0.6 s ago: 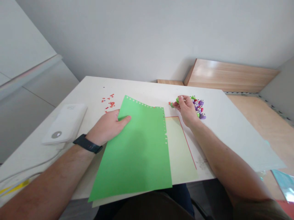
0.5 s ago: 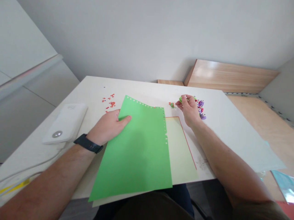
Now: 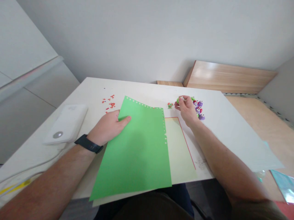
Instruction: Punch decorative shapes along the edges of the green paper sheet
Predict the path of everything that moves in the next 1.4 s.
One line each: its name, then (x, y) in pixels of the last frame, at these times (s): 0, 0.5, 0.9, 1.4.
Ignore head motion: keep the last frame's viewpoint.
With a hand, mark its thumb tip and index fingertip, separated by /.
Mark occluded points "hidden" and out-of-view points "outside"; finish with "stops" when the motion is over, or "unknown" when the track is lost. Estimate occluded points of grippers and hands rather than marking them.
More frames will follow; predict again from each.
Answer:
green paper sheet with punched edges: (136, 149) (137, 148) (138, 147) (139, 143)
small green craft punch: (179, 101) (178, 106) stops
left hand: (133, 117)/(132, 118) (133, 116)/(131, 116) (134, 115)/(133, 113) (133, 113)/(132, 110)
right hand: (178, 98)/(179, 99) (175, 106)/(174, 105) (177, 107)/(175, 103) (203, 99)/(204, 97)

